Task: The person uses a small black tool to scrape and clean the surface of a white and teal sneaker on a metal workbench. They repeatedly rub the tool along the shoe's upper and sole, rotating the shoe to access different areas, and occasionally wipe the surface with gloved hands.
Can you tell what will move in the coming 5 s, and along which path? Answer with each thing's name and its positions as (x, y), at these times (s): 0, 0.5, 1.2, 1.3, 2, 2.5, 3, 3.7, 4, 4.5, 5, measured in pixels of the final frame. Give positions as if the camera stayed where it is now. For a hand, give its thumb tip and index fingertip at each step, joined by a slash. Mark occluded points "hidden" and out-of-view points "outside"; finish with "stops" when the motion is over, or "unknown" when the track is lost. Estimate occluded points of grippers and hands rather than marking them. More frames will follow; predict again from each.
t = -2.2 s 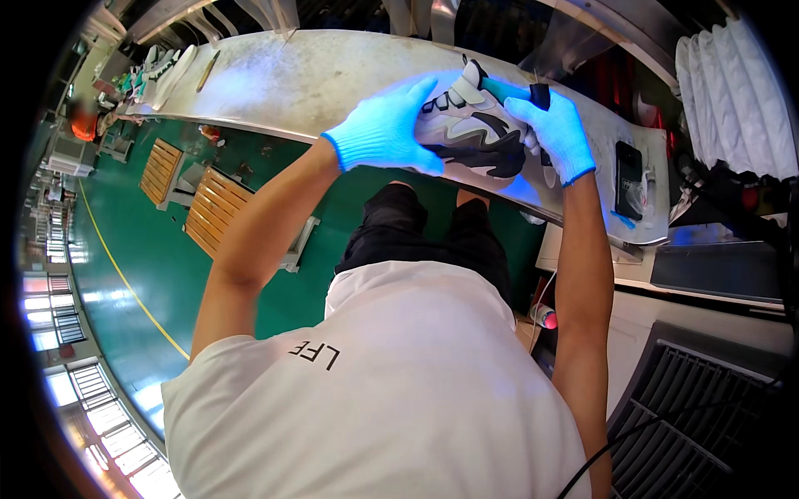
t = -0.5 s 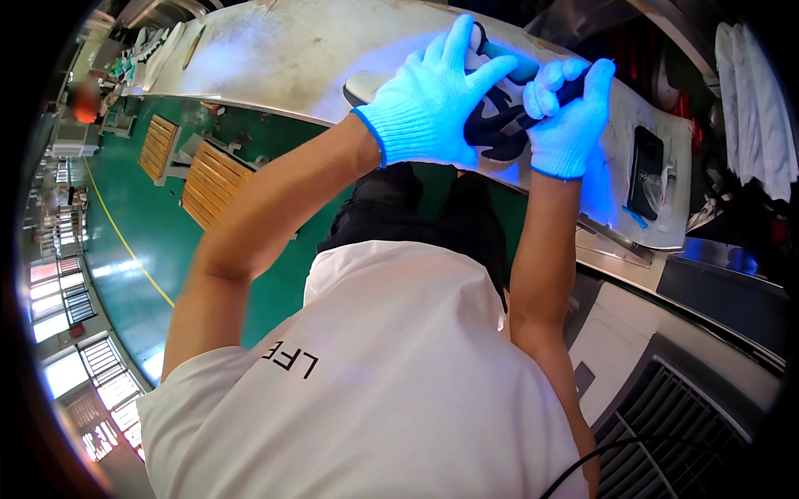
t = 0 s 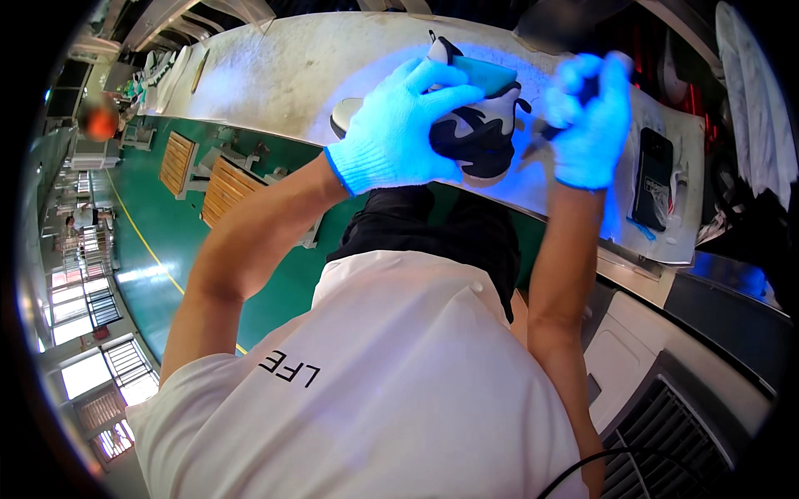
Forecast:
white and black sneaker on teal last: (462, 115) (456, 115) (446, 130) (447, 131) (443, 125) (438, 141) (435, 151) (425, 156) (422, 156) (418, 158) (414, 158)
black-handled scraper tool: (562, 119) (520, 166) (514, 170) (512, 173) (509, 174) (532, 179) (520, 155) (499, 149) (491, 153) (484, 142) (439, 116)
left hand: (454, 165)/(479, 97) (453, 176)/(476, 115) (452, 173)/(451, 57) (453, 180)/(452, 61) (451, 171)/(457, 61) (455, 187)/(457, 102) (446, 192)/(444, 112) (425, 196)/(439, 173) (417, 207)/(410, 195) (414, 207)/(408, 173) (428, 211)/(422, 182)
right hand: (618, 64)/(583, 71) (464, 167)/(514, 125) (465, 182)/(492, 143) (465, 184)/(492, 147) (536, 122)/(520, 128) (520, 137)/(507, 146) (510, 114)/(497, 126) (472, 111)/(463, 123) (460, 119)/(456, 128) (443, 123)/(441, 132) (393, 98)/(408, 109)

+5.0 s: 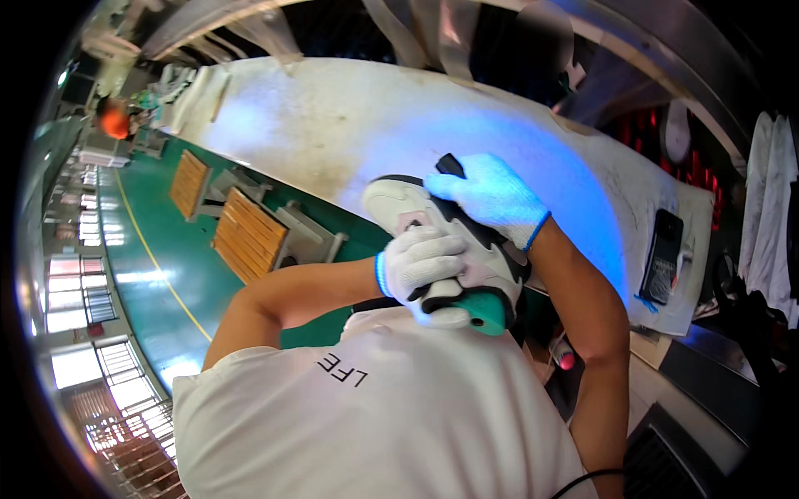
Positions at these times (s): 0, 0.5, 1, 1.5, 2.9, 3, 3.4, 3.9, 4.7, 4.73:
white and black sneaker on teal last: (449, 243) (486, 214) (492, 174) (472, 183) (469, 200) (468, 200) (466, 200) (494, 171) stops
black-handled scraper tool: (474, 200) (582, 199) (555, 190) (553, 205) (559, 232) (558, 232) (561, 215) (581, 256) (552, 261) (553, 262)
left hand: (459, 293)/(457, 270) (499, 245)/(518, 178) (495, 167)/(491, 87) (389, 207)/(430, 152) (383, 192)/(401, 173) (384, 192)/(402, 172) (389, 225)/(416, 177) (517, 204)/(503, 162) (525, 171)/(491, 146) (525, 172)/(490, 147)
right hand: (432, 180)/(443, 186) (572, 174)/(590, 167) (501, 213)/(553, 140) (504, 222)/(548, 152) (507, 248)/(569, 172) (506, 247)/(570, 171) (516, 236)/(552, 150) (597, 209)/(590, 216) (580, 209)/(568, 203) (571, 206)/(567, 199)

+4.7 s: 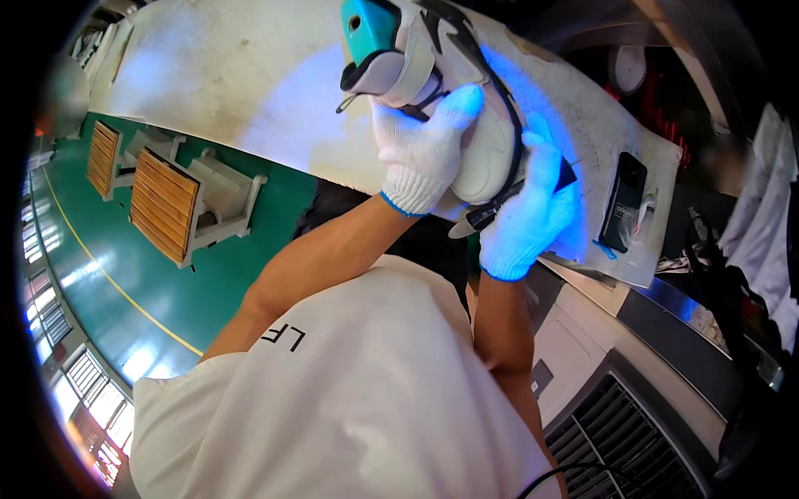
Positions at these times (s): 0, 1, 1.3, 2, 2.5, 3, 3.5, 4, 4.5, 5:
white and black sneaker on teal last: (443, 90) (444, 90) (452, 84) (438, 107) (474, 95) (407, 102) (397, 93) (437, 88) (431, 89) (425, 113)
black-handled scraper tool: (508, 202) (510, 198) (524, 191) (546, 208) (490, 218) (474, 207) (499, 178) (487, 203) (482, 179) (554, 159)
left hand: (477, 93)/(431, 62) (481, 100)/(447, 69) (490, 94)/(462, 64) (396, 183)/(463, 92) (454, 198)/(498, 138) (386, 168)/(416, 159) (318, 104)/(310, 52) (389, 127)/(414, 43) (384, 127)/(408, 39) (387, 150)/(399, 77)
right hand: (534, 138)/(526, 130) (537, 107)/(523, 89) (522, 101)/(514, 85) (569, 144)/(554, 139) (435, 212)/(473, 156) (479, 148)/(455, 141) (502, 103)/(504, 103) (481, 170)/(475, 164) (466, 161)/(465, 158) (533, 139)/(570, 115)

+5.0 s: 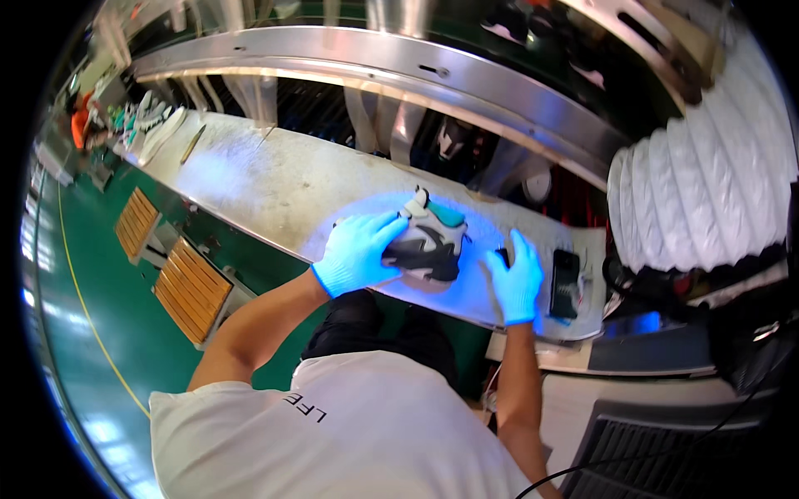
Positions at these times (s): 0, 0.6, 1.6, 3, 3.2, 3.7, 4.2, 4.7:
white and black sneaker on teal last: (418, 243) (591, 39) (527, 45) hidden hidden hidden hidden hidden
black-handled scraper tool: (502, 264) (503, 281) stops
white sneaker upper on teal last: (452, 137) (452, 137) hidden (365, 245) (364, 248) (415, 253) (433, 280) (426, 297)
black and pink shoe sole: hidden hidden hidden (436, 266) (432, 267) (446, 328) (440, 341) (426, 354)
left hand: (395, 267)/(404, 221) (377, 258)/(370, 219) (459, 141)/(447, 138) (357, 297)/(376, 282) (356, 294)/(372, 280) (415, 290)/(425, 240) (419, 316)/(431, 311) (423, 362)/(397, 348)
right hand: (487, 256)/(511, 235) (595, 97)/(628, 81) (488, 33)/(498, 25) (427, 332)/(446, 306) (427, 324)/(449, 300) (449, 335)/(472, 309) (457, 334)/(472, 314) (417, 356)/(444, 348)

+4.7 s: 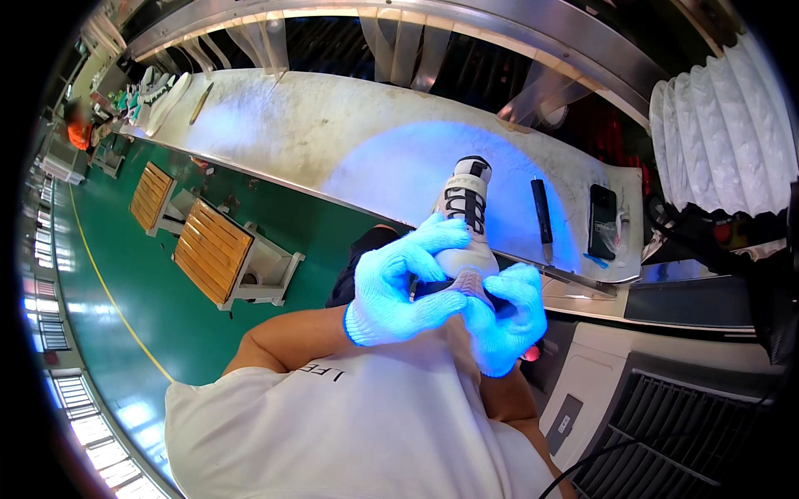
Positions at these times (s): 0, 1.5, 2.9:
white sneaker upper on teal last: (464, 225) (472, 216) (440, 206)
black and pink shoe sole: (467, 289) (446, 275) (425, 257)
left hand: (464, 299)/(435, 283) (457, 297)/(463, 251) (416, 261)/(422, 219)
right hand: (456, 293)/(486, 283) (431, 286)/(487, 229) (391, 264)/(450, 216)

